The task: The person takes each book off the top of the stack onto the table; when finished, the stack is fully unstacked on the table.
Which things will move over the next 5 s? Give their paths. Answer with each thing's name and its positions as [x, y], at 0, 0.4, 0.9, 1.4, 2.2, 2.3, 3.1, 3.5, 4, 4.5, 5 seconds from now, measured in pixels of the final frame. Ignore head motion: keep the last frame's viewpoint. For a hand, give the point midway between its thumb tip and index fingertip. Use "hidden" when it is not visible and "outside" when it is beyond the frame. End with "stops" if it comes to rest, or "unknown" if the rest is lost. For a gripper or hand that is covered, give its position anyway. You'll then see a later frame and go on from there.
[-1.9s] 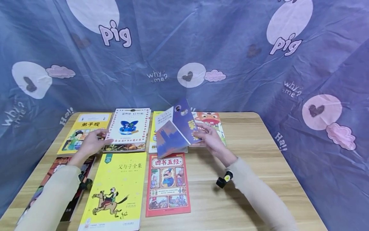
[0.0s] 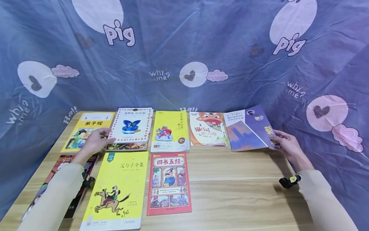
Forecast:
white book with blue butterfly boat: [131, 125] [131, 125] [131, 125] [131, 125] [136, 125] [137, 125] [152, 127] [169, 131] [191, 140] [214, 162] [221, 177]
left hand: [114, 135] [114, 135] [114, 134] [115, 134] [121, 135] [122, 135] [119, 136] stops
right hand: [275, 135] [271, 137] [269, 135] [206, 132] [156, 134] [154, 134] [170, 132] [189, 137] [214, 149] [242, 172] [249, 191]

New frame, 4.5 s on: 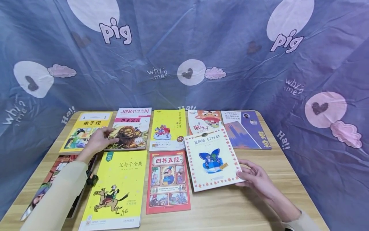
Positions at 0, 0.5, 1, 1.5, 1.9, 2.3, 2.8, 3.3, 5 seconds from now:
white book with blue butterfly boat: [212, 160] [219, 175] [214, 177] stops
pink and white lion book: [130, 128] [130, 128] [130, 128] [130, 128] [130, 128] [130, 128] [130, 128] [131, 126] [236, 148]
right hand: [240, 170] [247, 189] [240, 192] [221, 166] [179, 146] [157, 139] [148, 137] [147, 133] [266, 164]

